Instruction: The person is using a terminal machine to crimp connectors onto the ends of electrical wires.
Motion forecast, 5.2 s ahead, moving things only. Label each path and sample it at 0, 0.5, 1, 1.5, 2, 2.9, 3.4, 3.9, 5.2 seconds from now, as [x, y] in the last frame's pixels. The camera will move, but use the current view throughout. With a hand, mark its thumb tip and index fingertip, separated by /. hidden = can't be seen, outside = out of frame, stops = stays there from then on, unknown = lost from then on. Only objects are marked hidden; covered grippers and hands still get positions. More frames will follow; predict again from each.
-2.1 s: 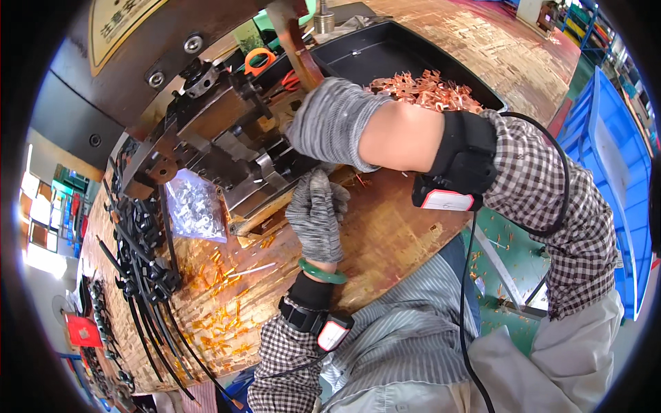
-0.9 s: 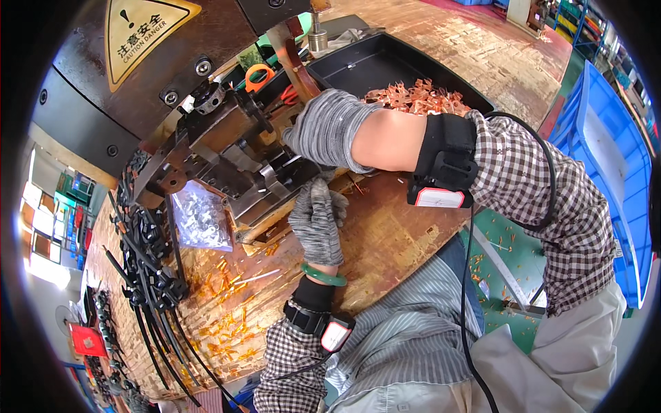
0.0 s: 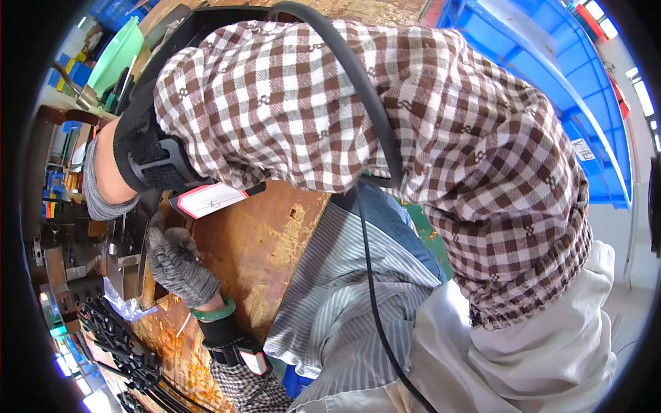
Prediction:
long L-shaped metal hex key: hidden hidden [105, 222] [94, 224] [92, 221] [94, 193] [92, 201] [91, 199] [83, 206]
left hand: [155, 231]/[160, 213] [176, 243]/[174, 231] [166, 225]/[176, 211] [174, 226]/[186, 211] [105, 244]/[113, 212] [85, 221]/[88, 198] [81, 229]/[89, 201] [82, 228]/[88, 204] [80, 242]/[81, 219]
right hand: [119, 195]/[107, 200] [127, 205]/[125, 202] [117, 195]/[115, 190] [101, 187]/[102, 182] [97, 199]/[95, 187] [98, 141]/[110, 146] [100, 153]/[119, 157] [91, 149]/[101, 154] [98, 145]/[90, 136]

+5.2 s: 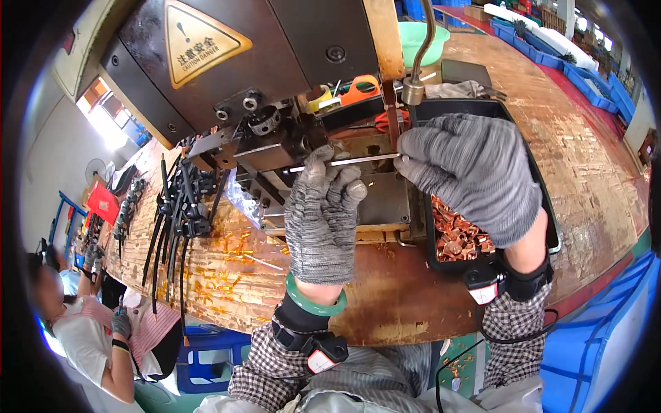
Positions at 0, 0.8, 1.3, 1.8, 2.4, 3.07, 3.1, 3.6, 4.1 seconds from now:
long L-shaped metal hex key: [353, 161] [350, 163] [350, 161] [353, 162] [350, 145] [353, 140] [351, 139] [365, 149] [362, 150]
left hand: [314, 167]/[328, 150] [321, 168]/[331, 143] [322, 166]/[328, 145] [330, 166]/[338, 145] [318, 152]/[333, 135] [331, 150]/[339, 132] [332, 150]/[339, 132] [340, 150]/[348, 136] [347, 150]/[355, 138]
right hand: [419, 162]/[421, 147] [410, 164]/[409, 166] [404, 173]/[403, 143] [414, 164]/[415, 146] [407, 161]/[397, 138] [403, 146]/[396, 134] [404, 149]/[395, 136] [409, 146]/[424, 144] [415, 179]/[404, 147]

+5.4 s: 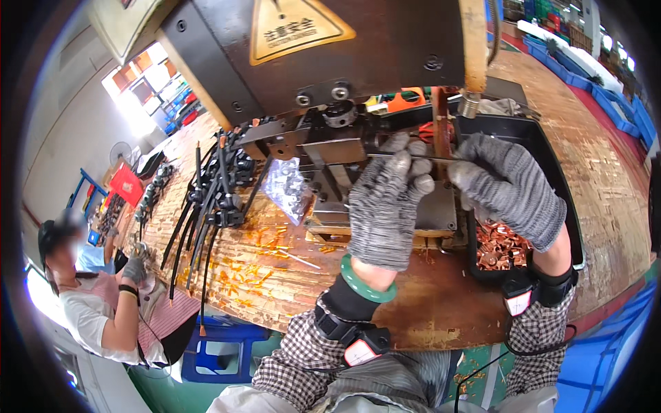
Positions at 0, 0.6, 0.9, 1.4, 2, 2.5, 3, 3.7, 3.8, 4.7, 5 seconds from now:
long L-shaped metal hex key: [419, 157] [415, 155] [417, 152] [417, 154] [414, 150] [412, 158] [411, 153] [532, 347] [508, 396] [484, 393] [482, 387]
left hand: [415, 166]/[407, 137] [396, 157]/[401, 144] [393, 153]/[398, 139] [393, 157]/[393, 135] [387, 154]/[400, 140] [400, 177]/[407, 162] [350, 250]/[352, 234] [311, 269]/[318, 259] [317, 273]/[324, 261] [311, 293]/[319, 285] [312, 295]/[320, 288]
right hand: [458, 168]/[461, 176] [459, 157]/[470, 146] [462, 151]/[461, 144] [451, 175]/[454, 162] [460, 150]/[451, 119] [451, 168]/[452, 152] [454, 161]/[455, 145] [541, 371]/[548, 365] [530, 396]/[534, 392] [516, 395]/[511, 390] [515, 387]/[509, 382]

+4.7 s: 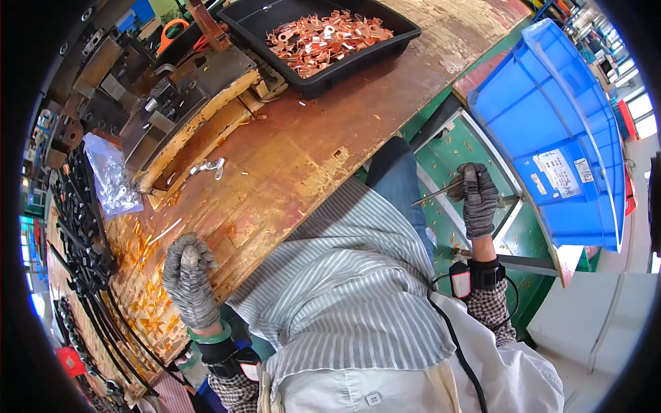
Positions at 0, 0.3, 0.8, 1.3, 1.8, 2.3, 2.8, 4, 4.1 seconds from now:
long L-shaped metal hex key: [440, 192] [433, 190] [447, 194] [436, 203] [431, 203] [424, 207] [402, 184] [227, 139] [265, 140]
left hand: [191, 250]/[195, 238] [191, 249]/[196, 238] [192, 250]/[198, 241] [183, 246]/[187, 237] [182, 243]/[183, 232] [185, 245]/[186, 235] [188, 245]/[189, 237] [166, 198]/[167, 189] [162, 186]/[163, 178]
right hand: [469, 167]/[461, 170] [460, 162]/[451, 166] [471, 169]/[462, 171] [475, 177]/[466, 180] [474, 180]/[464, 183] [468, 185]/[458, 186] [448, 155]/[435, 165] [221, 104]/[225, 99] [209, 103]/[215, 92]

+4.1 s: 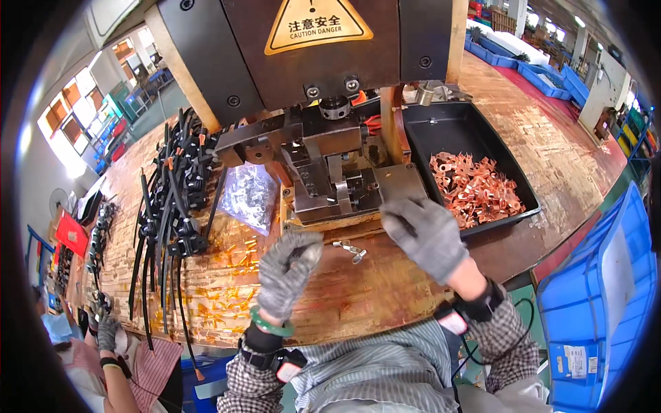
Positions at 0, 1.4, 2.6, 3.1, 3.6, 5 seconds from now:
left hand: [321, 253]/[319, 242] [338, 213]/[330, 209] [302, 223]/[294, 217] [309, 229]/[301, 229] [313, 232]/[308, 232] [352, 226]/[347, 214]
right hand: [390, 219]/[392, 206] [382, 183]/[380, 173] [444, 166]/[442, 142] [408, 157]/[403, 143] [406, 146]/[403, 133] [349, 192]/[356, 175]

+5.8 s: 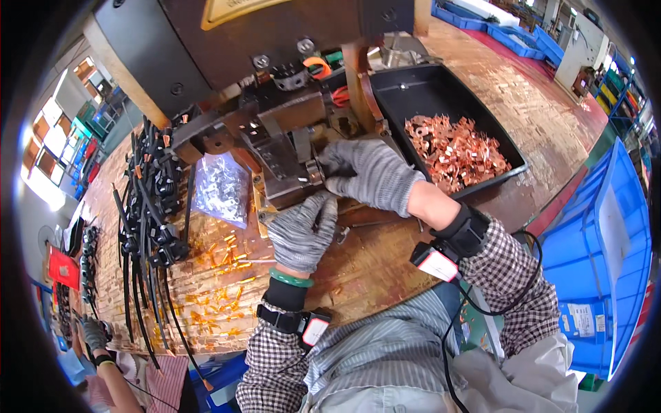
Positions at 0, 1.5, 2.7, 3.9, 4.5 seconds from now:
left hand: [329, 203]/[324, 195] [305, 201]/[297, 194] [325, 208]/[327, 193] [323, 206]/[322, 193] [322, 207]/[321, 196]
right hand: [332, 181]/[327, 159] [380, 167]/[384, 156] [341, 165]/[335, 155] [389, 158]/[389, 146] [366, 169]/[366, 158]

